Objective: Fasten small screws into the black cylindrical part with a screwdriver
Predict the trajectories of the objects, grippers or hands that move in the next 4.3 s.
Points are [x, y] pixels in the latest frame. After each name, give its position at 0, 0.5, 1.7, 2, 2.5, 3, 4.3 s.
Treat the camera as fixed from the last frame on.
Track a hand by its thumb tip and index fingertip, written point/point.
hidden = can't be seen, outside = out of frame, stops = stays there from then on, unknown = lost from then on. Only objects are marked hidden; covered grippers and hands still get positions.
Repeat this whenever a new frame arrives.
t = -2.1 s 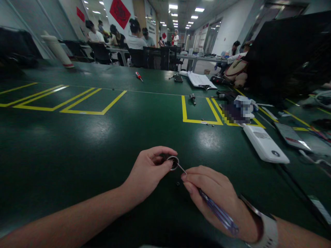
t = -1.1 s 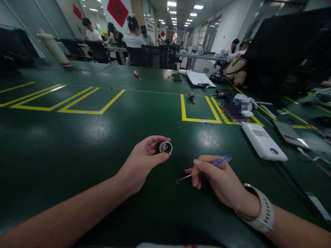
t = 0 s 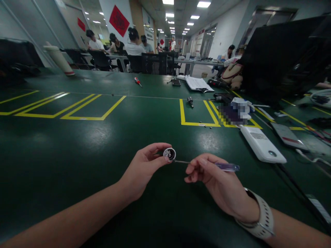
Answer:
black cylindrical part with silver rim: [169, 154] [172, 159] [155, 125] [152, 125] [152, 126] [150, 124] [149, 125]
purple-handled screwdriver: [211, 165] [206, 181] [183, 134] [173, 125] [169, 129] [168, 127] [165, 126]
left hand: [172, 157]/[172, 147] [174, 160]/[176, 151] [161, 130]/[159, 121] [159, 128]/[154, 125] [157, 127]/[154, 128] stops
right hand: [200, 160]/[193, 167] [192, 176]/[180, 171] [174, 132]/[168, 133] [168, 121]/[162, 125] [161, 127]/[160, 128] [162, 125]/[161, 126] [165, 125]/[161, 127]

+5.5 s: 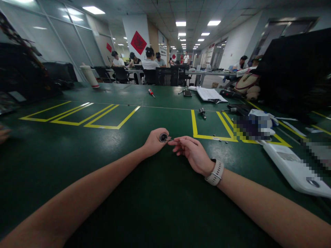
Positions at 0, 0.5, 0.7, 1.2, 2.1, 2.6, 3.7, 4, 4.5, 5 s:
right hand: [180, 140]/[176, 141] [179, 139]/[175, 142] [182, 139]/[177, 141] [183, 139]/[179, 141] [176, 144]/[170, 143] [179, 140]/[174, 144] [178, 142]/[174, 145] [180, 141]/[176, 143] [178, 143]/[173, 145] [181, 140]/[177, 143]

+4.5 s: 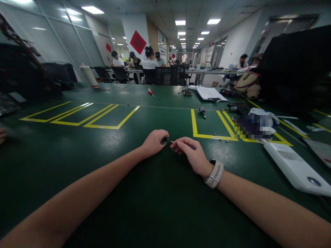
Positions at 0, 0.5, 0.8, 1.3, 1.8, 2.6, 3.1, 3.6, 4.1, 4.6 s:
right hand: [177, 143]/[172, 145] [181, 140]/[176, 143] [182, 140]/[178, 143] [184, 140]/[182, 145] [176, 144]/[172, 147] [179, 139]/[174, 143] [177, 142]/[172, 147] [179, 141]/[174, 144] [179, 138]/[174, 142] [176, 142]/[172, 145]

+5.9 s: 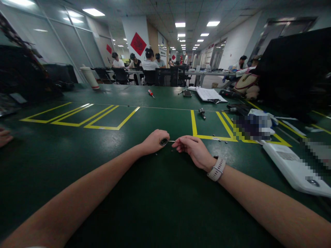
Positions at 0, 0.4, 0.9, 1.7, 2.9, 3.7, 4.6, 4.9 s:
black cylindrical part with silver rim: [163, 142] [162, 140] [162, 140] [141, 118] [176, 170] [181, 177] [182, 185] [180, 177]
purple-handled screwdriver: [183, 143] [183, 143] [184, 143] [159, 149] [222, 188] [247, 237] [220, 245] [232, 190]
small black ring fastener: hidden hidden hidden hidden [197, 203] [193, 189] hidden hidden
left hand: [166, 142]/[166, 145] [166, 142]/[165, 143] [166, 142]/[166, 142] [150, 117]/[146, 117] [180, 174]/[181, 160] [185, 184]/[186, 167] [189, 185]/[192, 177] [185, 182]/[182, 167]
right hand: [181, 139]/[176, 142] [182, 139]/[178, 142] [182, 140]/[179, 145] [154, 152]/[153, 148] [213, 179]/[217, 194] [225, 224]/[215, 228] [204, 226]/[197, 229] [221, 183]/[218, 196]

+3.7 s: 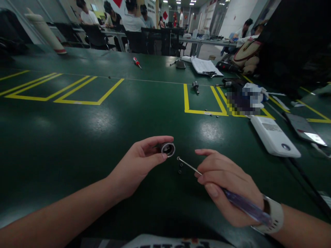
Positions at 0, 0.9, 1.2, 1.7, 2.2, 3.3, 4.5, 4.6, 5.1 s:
black cylindrical part with silver rim: [167, 149] [169, 156] [166, 148] [169, 143] [168, 147] [168, 153] [165, 143] [166, 145] [171, 152]
purple-handled screwdriver: [227, 194] [201, 201] [217, 156] [211, 158] [224, 198] [217, 186] [212, 189] [220, 197] [205, 193]
small black ring fastener: [181, 165] [181, 165] [181, 165] [182, 164] [180, 154] hidden hidden hidden hidden
small black ring fastener: [180, 172] [180, 172] [180, 172] [180, 172] [180, 172] [180, 172] [177, 162] [179, 159] hidden
left hand: [171, 155]/[173, 139] [176, 156]/[179, 148] [172, 153]/[169, 139] [170, 145]/[170, 135] [173, 153]/[172, 140] [173, 153]/[176, 142] [169, 145]/[170, 133] [170, 148]/[171, 134] [175, 155]/[179, 142]
right hand: [207, 185]/[198, 189] [187, 188]/[181, 191] [207, 151]/[203, 163] [198, 155]/[198, 168] [204, 185]/[194, 188] [198, 178]/[190, 182] [198, 184]/[190, 187] [205, 186]/[193, 189] [190, 182]/[183, 182]

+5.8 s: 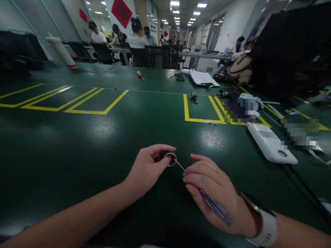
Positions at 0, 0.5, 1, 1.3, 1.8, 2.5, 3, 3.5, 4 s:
black cylindrical part with silver rim: [170, 159] [154, 118] [154, 111] [155, 113] stops
purple-handled screwdriver: [204, 196] [194, 155] [173, 108] [173, 116] [167, 122] [171, 119] [172, 116] [170, 121] [172, 117]
left hand: [175, 158]/[178, 150] [161, 122]/[158, 112] [163, 114]/[157, 111] [163, 117]/[159, 117] [161, 118]/[159, 119] stops
right hand: [192, 189]/[182, 185] [183, 155]/[177, 156] [173, 103]/[168, 108] [168, 114]/[164, 113] [162, 121]/[159, 123] [165, 117]/[161, 119] [169, 114]/[165, 116] [164, 119]/[159, 121] [169, 114]/[166, 117]

